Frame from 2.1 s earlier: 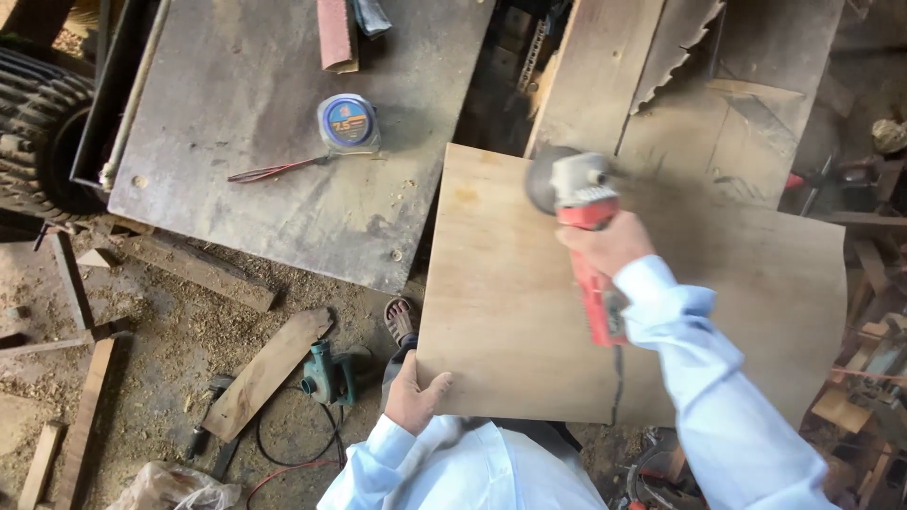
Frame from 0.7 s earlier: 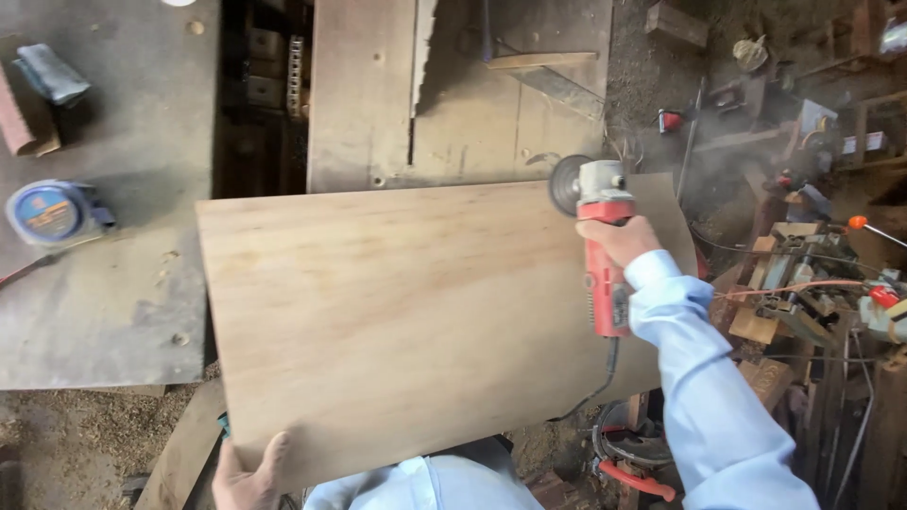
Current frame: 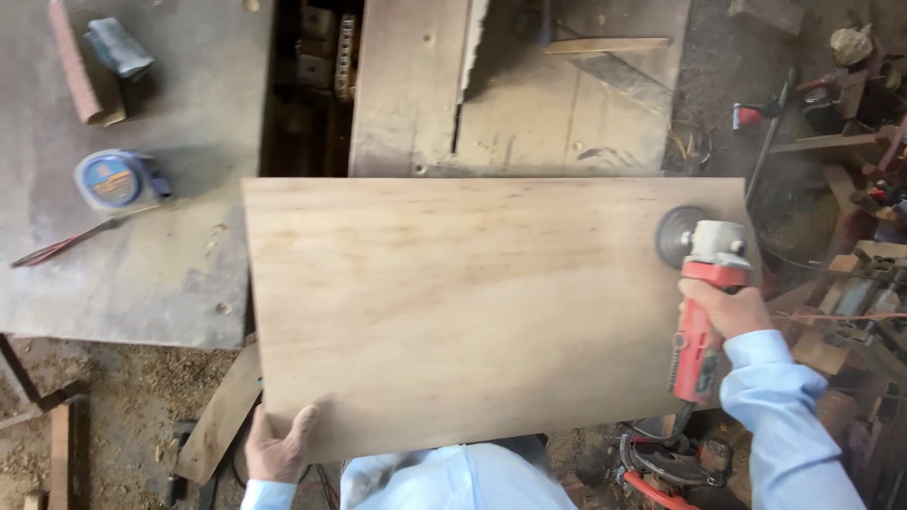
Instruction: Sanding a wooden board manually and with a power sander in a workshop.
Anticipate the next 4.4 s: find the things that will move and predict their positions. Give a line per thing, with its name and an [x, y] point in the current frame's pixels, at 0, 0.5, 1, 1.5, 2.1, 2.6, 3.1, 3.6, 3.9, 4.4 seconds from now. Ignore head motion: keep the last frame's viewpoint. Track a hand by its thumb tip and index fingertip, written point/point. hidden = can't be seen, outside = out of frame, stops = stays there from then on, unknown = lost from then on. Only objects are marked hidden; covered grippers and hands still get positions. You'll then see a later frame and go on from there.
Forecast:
red angle grinder with sanding disc: [709, 286] [482, 282] [314, 301] [575, 306] [759, 294] [744, 323] [527, 327] [350, 385] [528, 365] [750, 369]
large pale wooden board: [496, 309] [499, 299] [490, 304] [491, 306] [464, 306] [497, 303] [516, 299] [496, 300] [495, 299] [481, 277]
left hand: [311, 409]/[287, 399] [325, 415]/[306, 397] [329, 415]/[304, 404] [321, 410]/[296, 403] [296, 405]/[264, 407] [300, 409]/[270, 399] [323, 417]/[293, 402] [320, 416]/[289, 409] [315, 414]/[284, 394] [291, 405]/[262, 398]
right hand: [685, 285]/[688, 303] [459, 290]/[483, 296] [295, 324]/[323, 314] [549, 308]/[562, 319] [736, 286]/[736, 301] [720, 318]/[721, 334] [504, 342]/[519, 347] [338, 410]/[367, 378] [504, 377]/[526, 394] [726, 363]/[726, 371]

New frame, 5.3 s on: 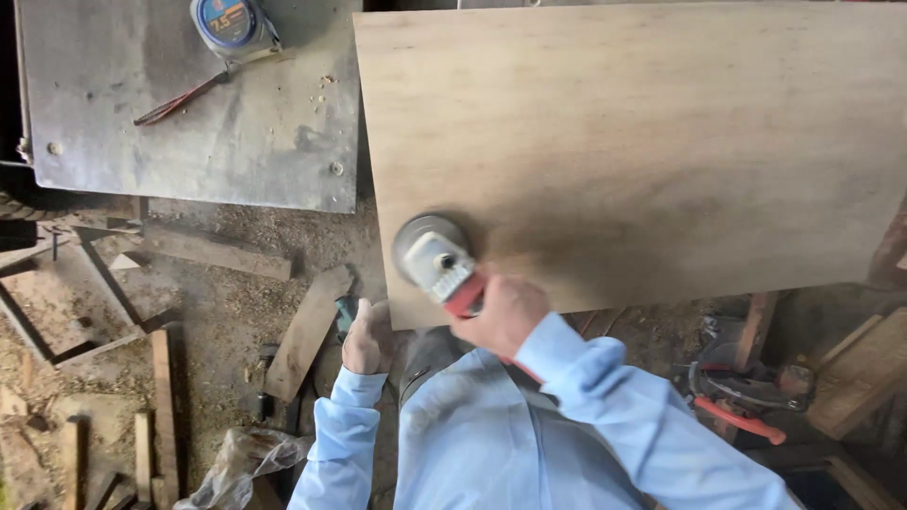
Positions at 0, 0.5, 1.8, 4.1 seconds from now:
red angle grinder with sanding disc: [463, 293] [632, 296] [615, 258] outside
large pale wooden board: [631, 156] [619, 160] [616, 161] [548, 194]
left hand: [370, 299]/[410, 299] [378, 304]/[400, 306] [372, 292]/[394, 308] [363, 254]/[362, 281]
right hand: [451, 318]/[481, 299] [596, 318]/[624, 308] [580, 274]/[611, 273] outside

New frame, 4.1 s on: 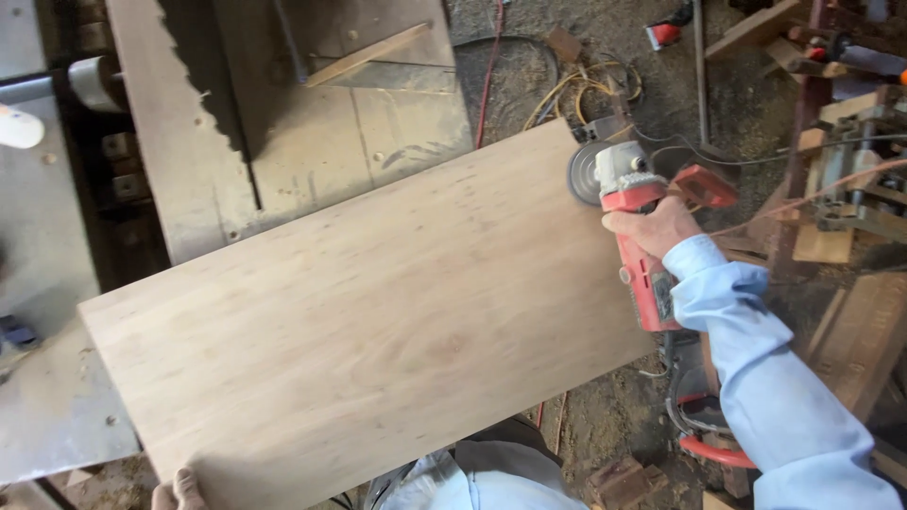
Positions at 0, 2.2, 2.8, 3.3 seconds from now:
red angle grinder with sanding disc: [635, 220] [649, 315] [383, 470] [415, 431]
large pale wooden board: [390, 326] [370, 314] [397, 299] [388, 309]
left hand: [182, 469]/[191, 492] [184, 459]/[189, 465] [174, 464]/[204, 454] [161, 492]/[193, 471]
right hand: [609, 218]/[631, 217] [624, 307]/[642, 316] [367, 494]/[393, 490] [396, 453]/[414, 457]

